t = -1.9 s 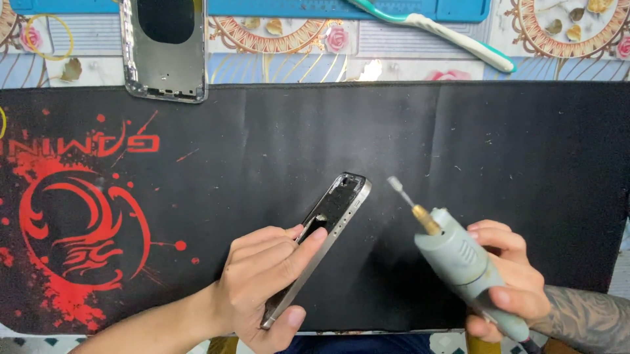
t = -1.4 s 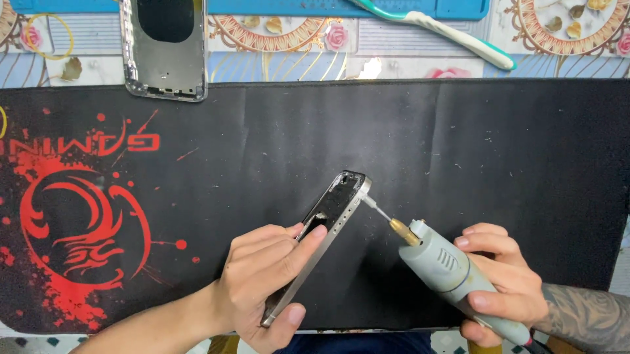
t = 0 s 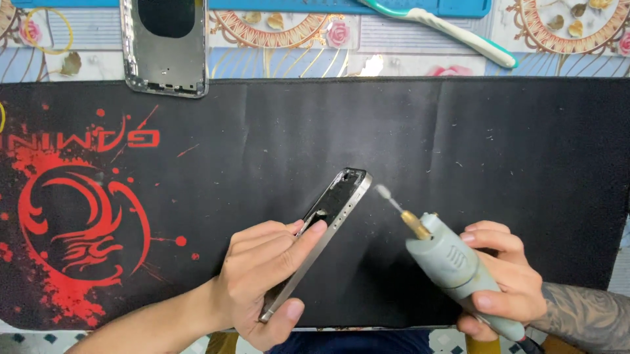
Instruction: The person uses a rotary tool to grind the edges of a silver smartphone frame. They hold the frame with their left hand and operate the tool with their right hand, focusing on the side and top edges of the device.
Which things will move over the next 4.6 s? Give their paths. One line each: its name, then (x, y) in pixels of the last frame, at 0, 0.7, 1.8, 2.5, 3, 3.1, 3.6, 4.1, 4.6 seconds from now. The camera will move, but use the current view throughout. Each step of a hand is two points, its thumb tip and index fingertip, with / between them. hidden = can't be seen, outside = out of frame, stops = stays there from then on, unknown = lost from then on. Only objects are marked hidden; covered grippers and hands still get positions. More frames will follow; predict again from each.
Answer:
gray rotary tool: (456, 267) (450, 271) (459, 277) (456, 273) (456, 273) (455, 273) (459, 277) (448, 281) (447, 281)
right hand: (470, 326)/(480, 298) (463, 325)/(469, 299) (473, 331)/(481, 307) (471, 325)/(475, 303) (473, 328)/(476, 303) (470, 327)/(473, 302) (471, 331)/(477, 310) (465, 335)/(465, 309) (463, 335)/(464, 310)

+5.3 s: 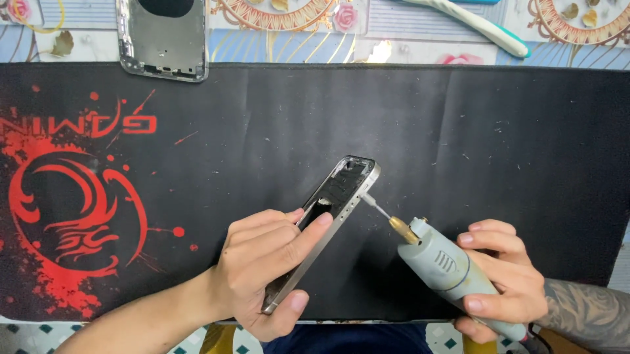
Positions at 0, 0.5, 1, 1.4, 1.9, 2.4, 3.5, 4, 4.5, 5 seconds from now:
silver smartphone frame: (320, 231) (321, 232) (322, 230) (323, 223) (323, 222) (319, 220) stops
gray rotary tool: (451, 272) (450, 272) (468, 271) (445, 267) (436, 261) (445, 266) (444, 257) (438, 254) (452, 257) (445, 260)
left hand: (301, 291)/(329, 227) (303, 292)/(328, 226) (302, 290)/(330, 226) (301, 283)/(326, 225) (301, 282)/(327, 223) (294, 276)/(319, 219) stops
right hand: (467, 328)/(469, 304) (464, 326)/(468, 302) (473, 328)/(505, 302) (466, 329)/(467, 302) (455, 320)/(456, 294) (464, 331)/(466, 304) (463, 322)/(462, 295) (458, 320)/(456, 289) (471, 328)/(476, 296) (466, 325)/(465, 298)

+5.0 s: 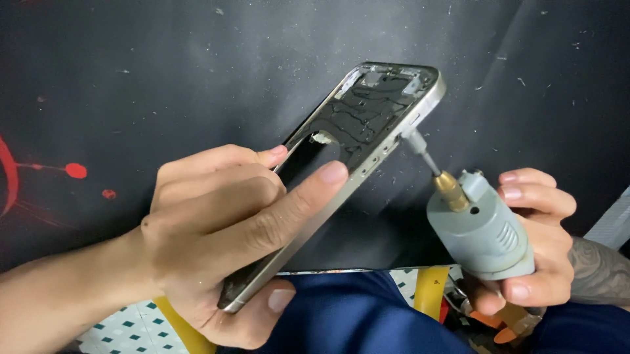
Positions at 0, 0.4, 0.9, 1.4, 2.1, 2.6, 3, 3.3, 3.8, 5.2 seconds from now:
silver smartphone frame: (329, 178) (327, 179) (330, 178) (328, 179) (330, 180) (328, 181) (330, 182) (330, 181) (329, 182) (361, 137)
gray rotary tool: (479, 229) (479, 231) (487, 226) (485, 222) (482, 222) (481, 224) (472, 227) (485, 211) (476, 219) (473, 215)
left hand: (283, 276)/(331, 173) (283, 273)/(329, 174) (286, 277)/(329, 174) (281, 279)/(328, 177) (283, 278)/(331, 174) (285, 280)/(331, 175) (286, 277)/(331, 174) (286, 283)/(333, 175) (282, 280)/(330, 176) (297, 204)/(335, 143)
right hand: (496, 310)/(508, 284) (494, 309)/(506, 283) (498, 309)/(517, 279) (492, 308)/(512, 277) (492, 307)/(511, 278) (494, 307)/(509, 278) (483, 308)/(501, 278) (486, 295)/(512, 266) (476, 298)/(503, 273) (465, 302)/(486, 280)

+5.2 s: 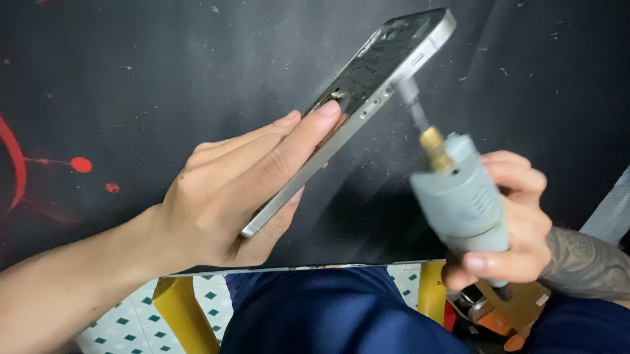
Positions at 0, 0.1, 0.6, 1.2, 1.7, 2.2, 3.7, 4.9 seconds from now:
silver smartphone frame: (345, 118) (341, 118) (347, 116) (343, 117) (356, 119) (355, 100) (348, 104) (346, 104)
gray rotary tool: (460, 199) (440, 215) (483, 185) (469, 185) (460, 192) (426, 225) (433, 216) (406, 232)
left hand: (287, 183)/(320, 123) (288, 175)/(319, 121) (298, 180)/(326, 119) (300, 177)/(325, 119) (324, 193)/(346, 119) (301, 191)/(318, 103) (289, 156)/(313, 110) (287, 158)/(313, 110)
right hand: (456, 284)/(473, 259) (448, 287)/(454, 267) (482, 269)/(496, 243) (471, 266)/(486, 245) (454, 269)/(470, 254) (427, 294)/(434, 276) (427, 288)/(433, 275) (397, 296)/(403, 286)

